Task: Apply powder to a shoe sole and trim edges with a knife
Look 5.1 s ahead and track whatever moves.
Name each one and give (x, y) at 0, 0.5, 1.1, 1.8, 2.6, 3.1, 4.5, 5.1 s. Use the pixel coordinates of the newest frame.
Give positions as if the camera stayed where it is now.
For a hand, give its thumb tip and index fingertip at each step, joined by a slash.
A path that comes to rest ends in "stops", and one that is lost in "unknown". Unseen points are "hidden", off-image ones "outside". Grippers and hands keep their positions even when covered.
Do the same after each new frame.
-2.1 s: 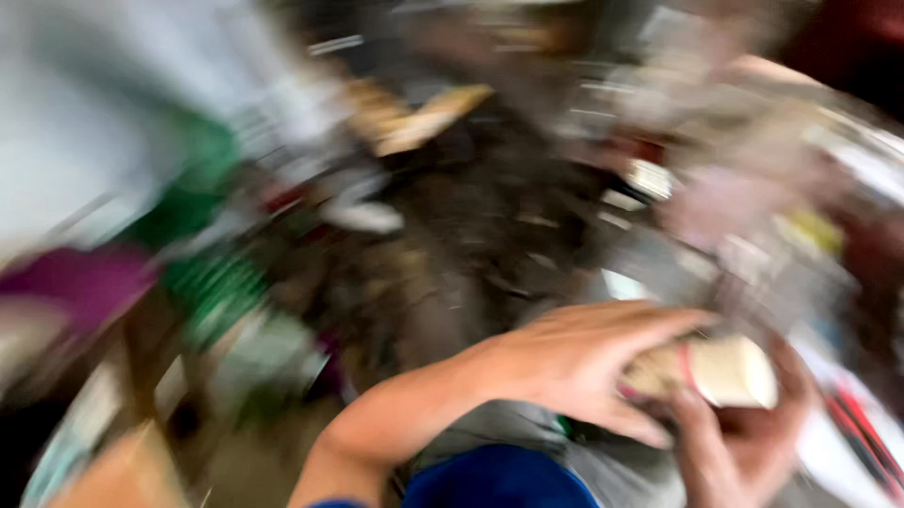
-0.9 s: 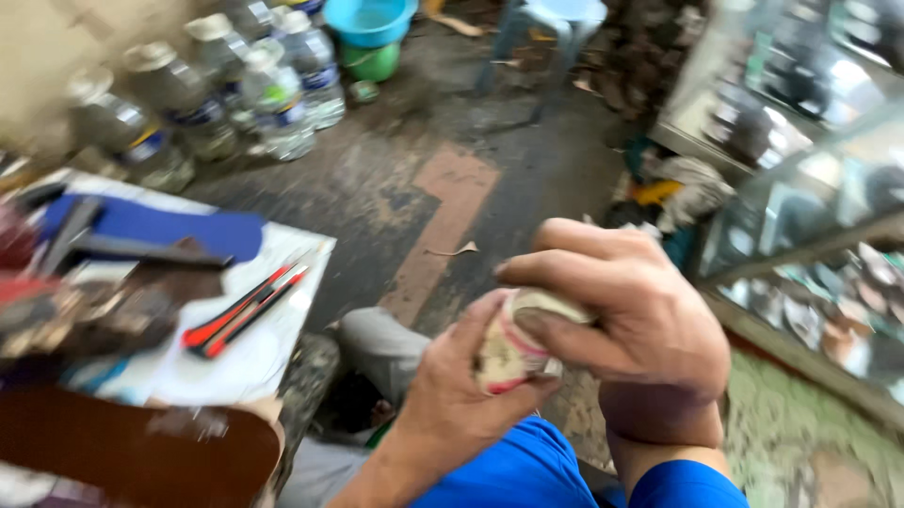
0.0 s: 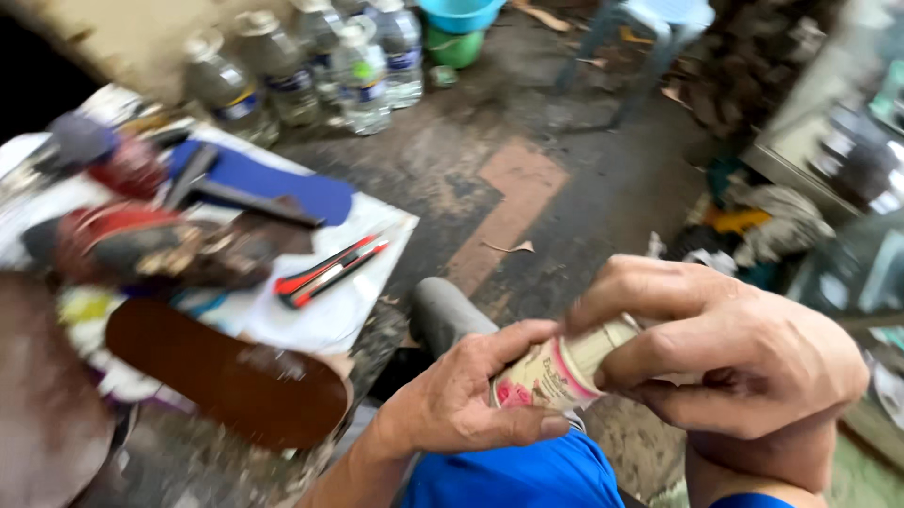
cream powder bottle with pink rose label: (544, 378) (529, 386) (505, 343) (353, 466) (186, 488) (173, 416) (297, 487) outside
cream ribbed bottle cap: (600, 347) (583, 366) (676, 277) (329, 369) (400, 375) (453, 359) (313, 497) outside
left hand: (558, 426)/(571, 335) (534, 440)/(560, 357) (512, 415)/(521, 306) outside/(352, 387) outside/(154, 439) (158, 439)/(194, 382) outside/(316, 416) outside/(587, 486)
right hand: (641, 385)/(608, 391) (631, 408)/(603, 408) (711, 289)/(679, 248) (333, 364)/(311, 374) (398, 365)/(384, 356) (448, 349)/(435, 346) outside/(279, 490) outside

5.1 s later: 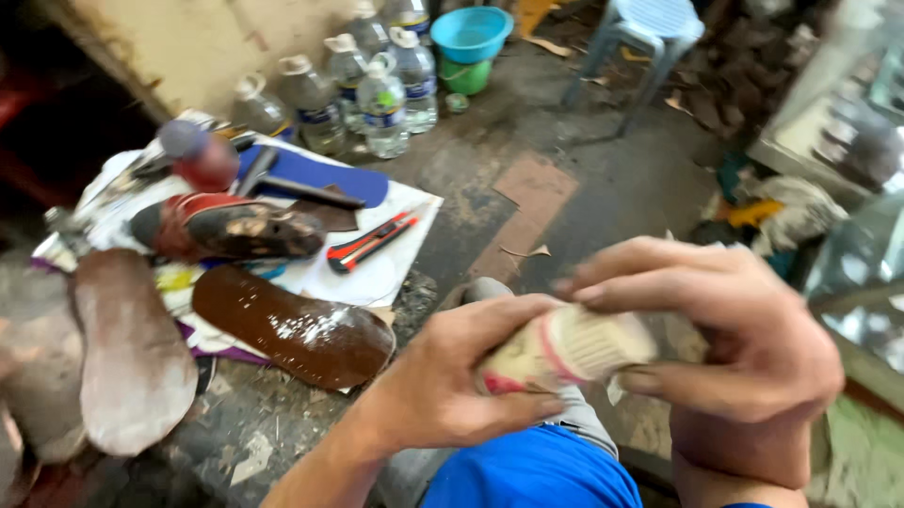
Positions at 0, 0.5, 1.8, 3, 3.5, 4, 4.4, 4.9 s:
cream powder bottle with pink rose label: (530, 358) outside outside outside (754, 500) outside outside (695, 485)
cream ribbed bottle cap: (600, 340) outside outside outside outside outside outside outside
left hand: (560, 409)/(564, 310) outside outside outside outside/(771, 503) outside outside outside
right hand: (627, 389)/(586, 305) outside outside outside outside/(893, 496) unknown

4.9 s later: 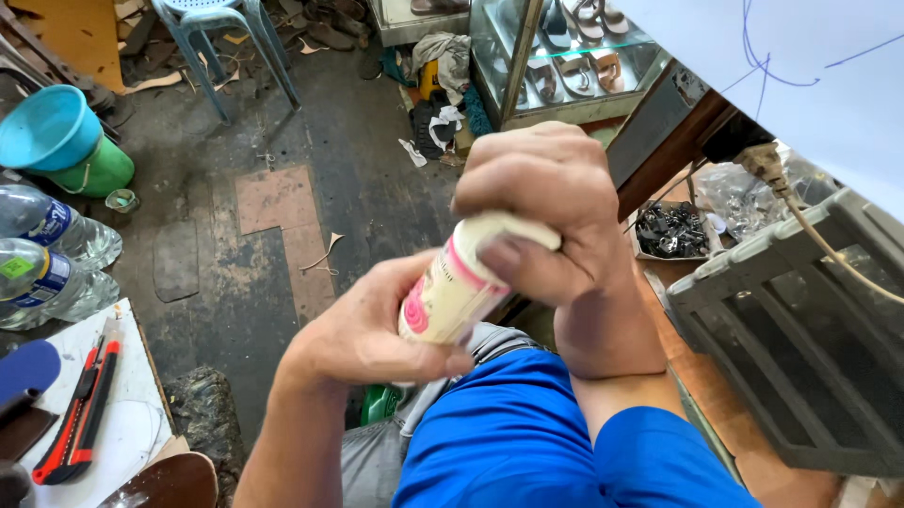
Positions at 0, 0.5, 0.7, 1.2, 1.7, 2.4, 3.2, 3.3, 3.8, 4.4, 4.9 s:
cream powder bottle with pink rose label: (455, 289) (393, 212) (267, 241) (120, 441) (201, 464) outside hidden hidden hidden hidden hidden
cream ribbed bottle cap: (503, 237) (416, 144) (236, 158) (20, 415) (152, 430) outside hidden hidden hidden hidden hidden
dark brown shoe sole: (164, 485) (164, 485) (164, 485) (164, 485) (164, 485) (164, 485) (164, 485) (164, 485) (164, 485) (118, 344) (110, 391)
left hand: (475, 367)/(481, 307) (426, 259)/(380, 202) (326, 267)/(237, 226) (200, 417)/(106, 408) (244, 444)/(152, 473) outside outside outside (258, 325)/(203, 326) (308, 304)/(221, 293) (310, 329)/(192, 319)
right hand: (481, 243)/(458, 223) (391, 119)/(376, 122) (215, 195)/(189, 119) (17, 450)/outside (194, 419)/(119, 454) (271, 451)/(265, 448) (335, 340)/(338, 337) (318, 346)/(326, 343) (249, 237)/(247, 229) (241, 285)/(235, 283) (227, 317)/(223, 314)

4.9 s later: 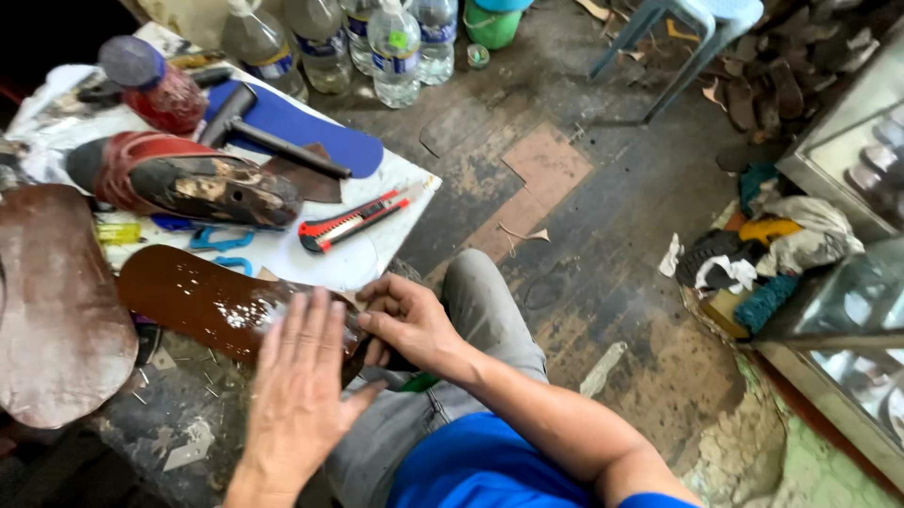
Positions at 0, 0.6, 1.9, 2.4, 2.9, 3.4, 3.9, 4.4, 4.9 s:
dark brown shoe sole: (240, 306) (207, 311) (220, 331) (230, 334) (202, 336) (209, 330) (235, 338) (176, 340) (215, 338)
left hand: (386, 390)/(337, 304) (365, 391)/(314, 310) (312, 392)/(263, 317) (330, 370)/(269, 290) (404, 392)/(375, 308) (389, 404)/(355, 319) (270, 331)/(195, 270) (391, 375)/(348, 298) (294, 373)/(236, 311)
right hand: (359, 316)/(362, 305) (370, 317)/(362, 289) (400, 309)/(399, 285) (396, 308)/(395, 284) (399, 304)/(392, 278) (397, 308)/(391, 280) (397, 312)/(391, 282) (390, 314)/(382, 283) (386, 326)/(382, 286)

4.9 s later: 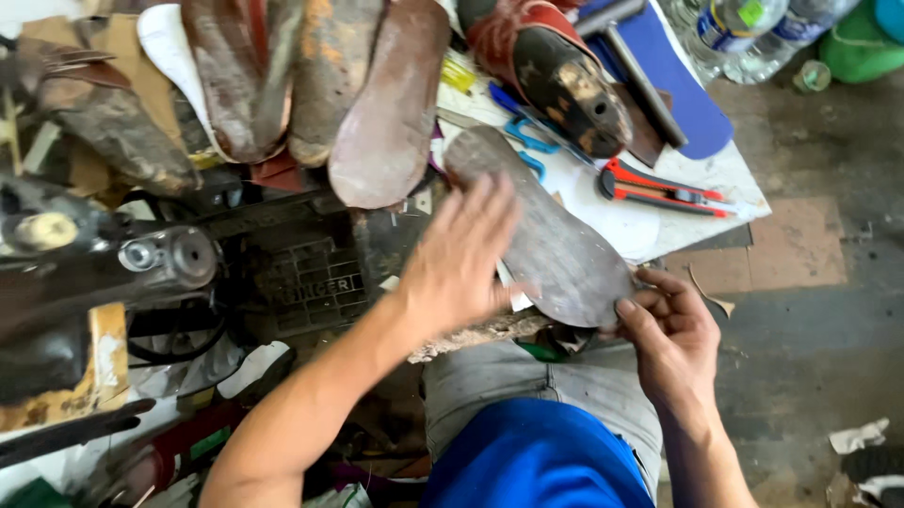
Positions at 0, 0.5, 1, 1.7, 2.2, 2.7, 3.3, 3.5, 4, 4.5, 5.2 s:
dark brown shoe sole: (540, 231) (456, 282) (467, 282) (521, 281) (517, 249) (520, 255) (524, 259) (519, 257) (514, 262) (517, 260) (511, 247)
red and black utility knife: (664, 192) (664, 192) (664, 192) (706, 154) (792, 238) (663, 211) (672, 208) (674, 208) (668, 214) (628, 200) (636, 221)
tan cardboard piece: hidden (562, 249) (529, 246) (528, 266) (528, 266) (528, 266) (528, 266) (528, 266) (528, 266) hidden hidden
left hand: (548, 297)/(520, 206) (402, 181)/(352, 115) (422, 175)/(406, 131) (500, 191)/(491, 147) (490, 155)/(480, 115) (515, 165)/(488, 125) (510, 182)/(477, 138) (515, 170)/(494, 134) (506, 166)/(493, 131) (508, 166)/(493, 130) (496, 150)/(481, 124)
right hand: (623, 309)/(643, 270) (547, 407)/(576, 387) (551, 301)/(569, 280) (727, 209)/(704, 162) (819, 197)/(782, 184) (635, 199)/(637, 182) (626, 196)/(645, 181) (628, 198)/(645, 181) (621, 205)/(645, 188) (590, 193)/(604, 176) (589, 213)/(603, 191)

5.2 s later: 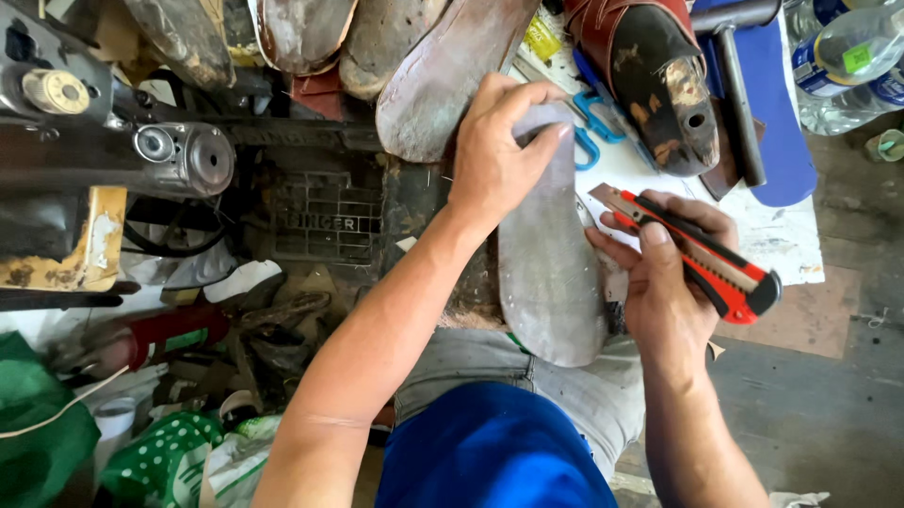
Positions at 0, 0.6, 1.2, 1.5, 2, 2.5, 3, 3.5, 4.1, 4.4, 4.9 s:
red and black utility knife: (692, 251) (695, 265) (712, 238) (682, 225) (675, 222) (652, 241) (641, 252) (640, 257) (646, 267) (654, 279) (663, 298)
left hand: (565, 132)/(558, 100) (553, 136)/(544, 109) (553, 129)/(551, 96) (551, 129)/(550, 98) (552, 128)/(550, 98) (537, 249)/(566, 202) (535, 318)/(562, 267) (532, 293)/(561, 264) stops
right hand: (649, 230)/(670, 210) (659, 243)/(681, 225) (652, 217)/(683, 201) (628, 204)/(651, 194) (621, 205)/(645, 193) (595, 213)/(620, 200) (587, 220)/(603, 206) (592, 225)/(604, 209) (597, 237)/(611, 222) (602, 247)/(616, 234) (608, 266)/(622, 254)

